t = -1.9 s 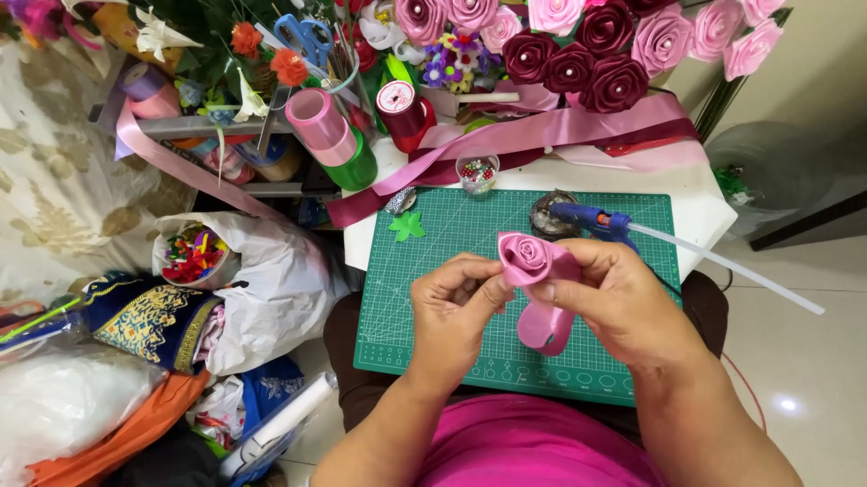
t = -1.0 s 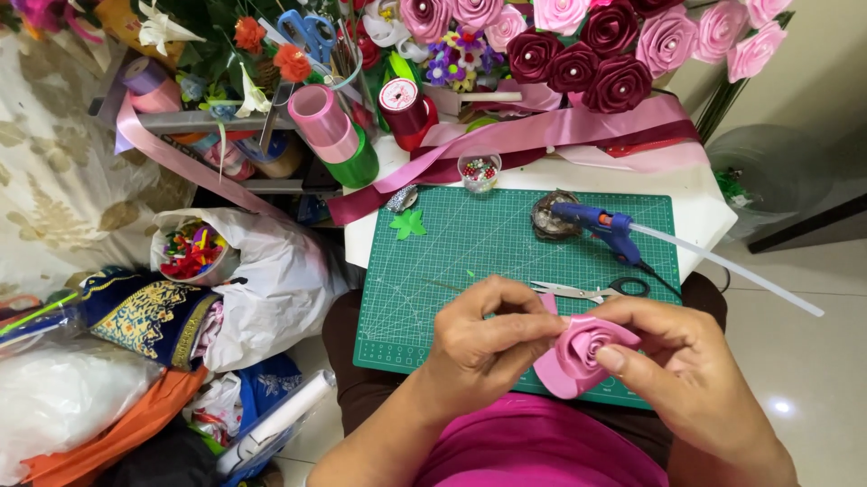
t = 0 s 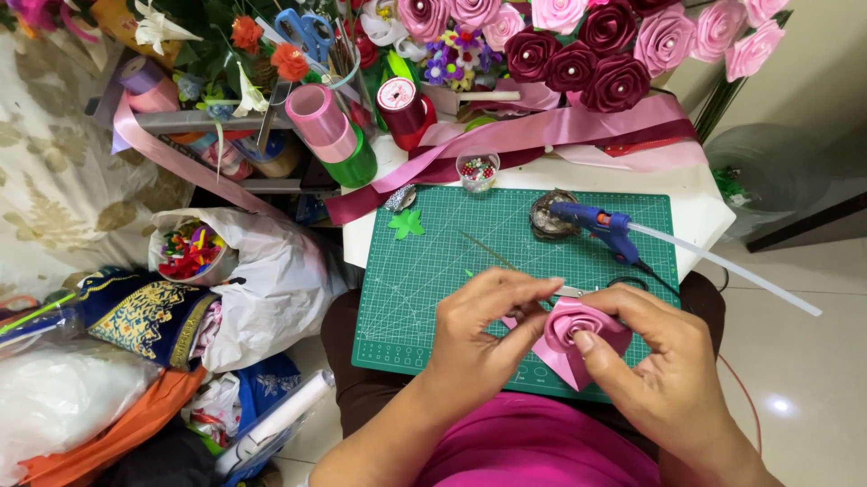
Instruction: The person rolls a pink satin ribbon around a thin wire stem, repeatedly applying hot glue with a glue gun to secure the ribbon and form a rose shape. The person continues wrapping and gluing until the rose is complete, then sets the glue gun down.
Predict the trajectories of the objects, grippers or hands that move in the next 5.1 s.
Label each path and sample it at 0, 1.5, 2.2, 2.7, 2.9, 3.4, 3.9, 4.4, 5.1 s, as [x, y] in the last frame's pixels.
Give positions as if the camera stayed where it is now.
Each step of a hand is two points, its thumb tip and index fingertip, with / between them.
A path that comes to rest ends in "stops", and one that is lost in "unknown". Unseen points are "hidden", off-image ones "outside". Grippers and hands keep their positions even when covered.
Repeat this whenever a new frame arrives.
pink satin ribbon rose on wire stem: [576, 330] [532, 311] [531, 307] [532, 306] [532, 306] [531, 303] [522, 302] [499, 304] [482, 292]
left hand: [552, 311]/[560, 283] [527, 316]/[531, 289] [526, 311]/[530, 285] [527, 309]/[532, 285] [528, 308]/[533, 287] [527, 307]/[530, 284] [516, 306]/[520, 269] [508, 305]/[502, 300] [481, 290]/[484, 281]
right hand: [576, 329]/[571, 315] [536, 317]/[528, 298] [534, 310]/[525, 295] [536, 308]/[527, 296] [535, 308]/[526, 296] [536, 308]/[530, 294] [532, 312]/[518, 288] [517, 311]/[516, 271] [515, 264]/[498, 243]

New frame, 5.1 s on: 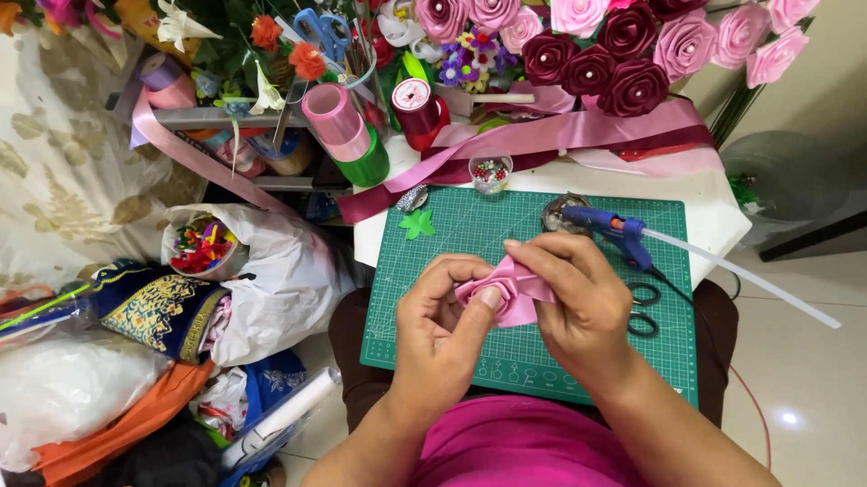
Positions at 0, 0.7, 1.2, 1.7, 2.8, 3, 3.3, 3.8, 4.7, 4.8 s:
pink satin ribbon rose on wire stem: [496, 294] [518, 283] [529, 283] [528, 288] [514, 282] [515, 283] [522, 275] [538, 202] [487, 203] [488, 202]
left hand: [495, 291]/[498, 283] [516, 284]/[507, 273] [531, 292]/[512, 239] [528, 290]/[523, 268] [515, 277]/[518, 261] [516, 282]/[521, 264] [527, 275]/[529, 265] [548, 183]/[545, 196] [489, 187]/[492, 194] [493, 186]/[495, 193]
right hand: [529, 266]/[513, 244] [538, 295]/[525, 274] [538, 294]/[538, 273] [530, 288]/[524, 271] [523, 299]/[523, 274] [529, 301]/[526, 269] [543, 308]/[547, 264] [587, 285]/[604, 231] [617, 261]/[657, 233] [601, 250]/[622, 227]

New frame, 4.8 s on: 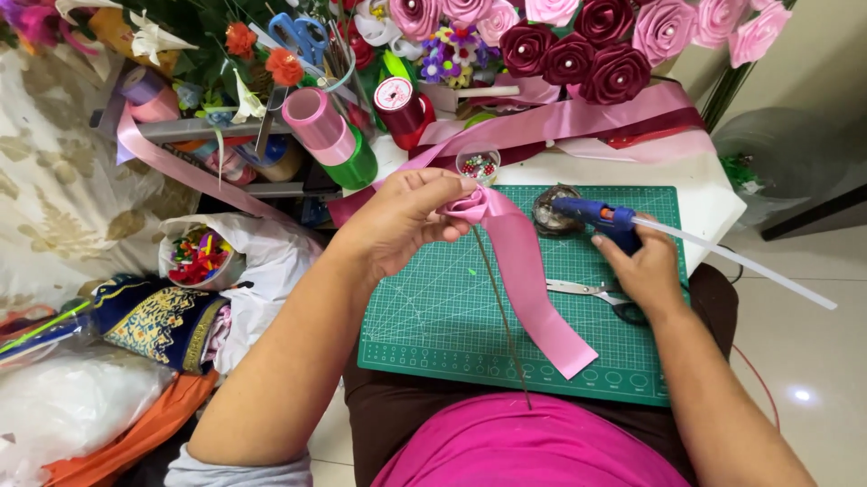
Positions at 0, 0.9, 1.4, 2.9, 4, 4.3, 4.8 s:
pink satin ribbon rose on wire stem: [471, 203] [483, 206] [494, 206] [479, 192] [527, 237] [539, 254] [537, 260]
blue hot glue gun: [606, 219] [617, 281] [613, 270] [609, 216] [604, 198] stops
left hand: [475, 187]/[478, 193] [491, 188]/[493, 202] [500, 186]/[502, 200] [488, 169]/[487, 180] [542, 231]/[542, 230] [548, 247]/[544, 234] [552, 267]/[523, 216]
right hand: [595, 242]/[615, 218] [604, 307]/[625, 275] [602, 299]/[628, 267] [607, 243]/[625, 228] [540, 261]/[535, 257] [558, 273]/[537, 248] [550, 266]/[532, 255]

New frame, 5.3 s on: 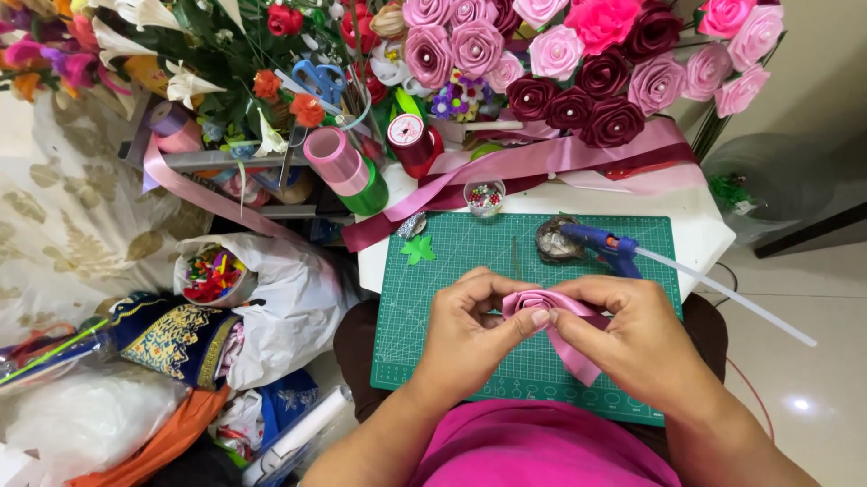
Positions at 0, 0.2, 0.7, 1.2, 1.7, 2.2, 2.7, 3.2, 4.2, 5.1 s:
pink satin ribbon rose on wire stem: [534, 307] [533, 304] [528, 292] [495, 269] [502, 267] [519, 278] [525, 294] [527, 297] [500, 228] [478, 192]
blue hot glue gun: [608, 245] [608, 245] [608, 245] [608, 245] [608, 245] [608, 245] [608, 245] [608, 245] [608, 245] [627, 237]
left hand: [547, 313]/[540, 296] [548, 311]/[543, 282] [538, 292]/[540, 271] [501, 259]/[505, 255] [499, 261]/[488, 252] [518, 277]/[503, 266] [522, 296]/[510, 265] [532, 300]/[528, 272] [497, 220]/[504, 200] [478, 177]/[483, 177]
right hand: [548, 314]/[531, 307] [547, 309]/[530, 306] [542, 297]/[528, 301] [519, 295]/[541, 243] [522, 260]/[504, 241] [528, 291]/[521, 263] [532, 302]/[524, 279] [531, 306]/[525, 283] [582, 278]/[583, 239] [610, 255]/[609, 267]

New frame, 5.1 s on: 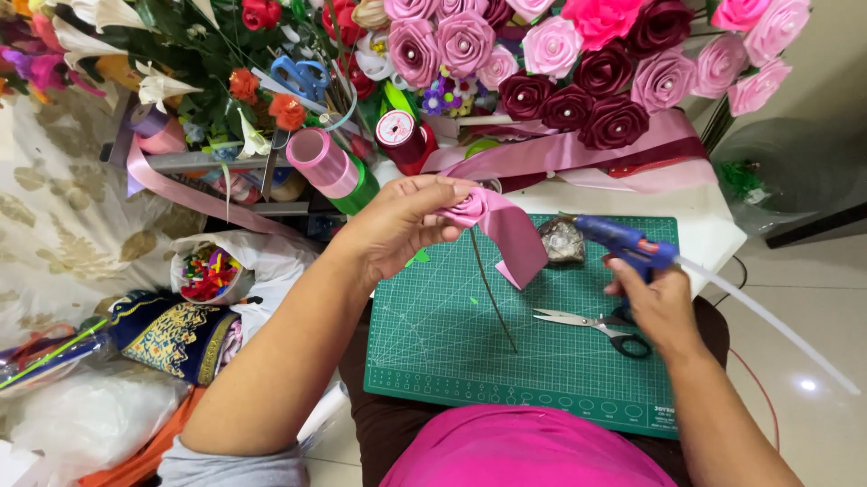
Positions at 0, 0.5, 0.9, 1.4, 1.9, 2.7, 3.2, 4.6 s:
pink satin ribbon rose on wire stem: [469, 206] [484, 206] [489, 206] [493, 207] [485, 208] [472, 212] [494, 243] [505, 316]
blue hot glue gun: [630, 245] [610, 283] [598, 272] [599, 266] [638, 245] [569, 262] stops
left hand: [468, 191]/[475, 188] [480, 191]/[491, 190] [488, 192]/[498, 192] [490, 193]/[500, 189] [482, 192]/[490, 190] [467, 197]/[482, 194] [492, 231]/[507, 217] [514, 325]/[513, 291]
right hand: [612, 264]/[610, 276] [592, 301]/[590, 297] [585, 291]/[586, 299] [584, 282]/[587, 317] [634, 271]/[643, 280] [607, 323]/[633, 329] [514, 277]/[521, 240] [515, 323]/[518, 338]

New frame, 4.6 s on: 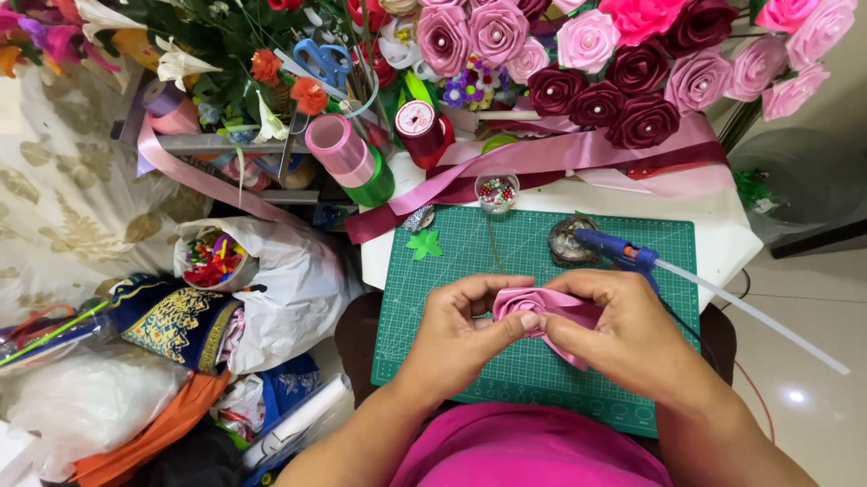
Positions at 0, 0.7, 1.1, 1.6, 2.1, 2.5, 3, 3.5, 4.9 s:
pink satin ribbon rose on wire stem: [526, 310] [524, 306] [519, 301] [510, 285] [519, 286] [528, 292] [535, 299] [538, 304] [451, 212]
blue hot glue gun: [623, 252] [623, 252] [623, 252] [623, 252] [623, 252] [623, 252] [623, 252] [623, 252] [645, 243]
left hand: [536, 319]/[534, 286] [536, 317]/[525, 266] [535, 300]/[531, 296] [507, 277]/[507, 273] [521, 286]/[514, 275] [529, 289]/[521, 281] [543, 306]/[539, 279] [554, 309]/[551, 281] [454, 194]/[466, 195]
right hand: [536, 317]/[539, 333] [542, 315]/[540, 324] [543, 310]/[532, 316] [527, 270]/[520, 249] [547, 294]/[527, 268] [535, 300]/[526, 273] [544, 307]/[539, 286] [550, 307]/[553, 267] [634, 264]/[629, 273]

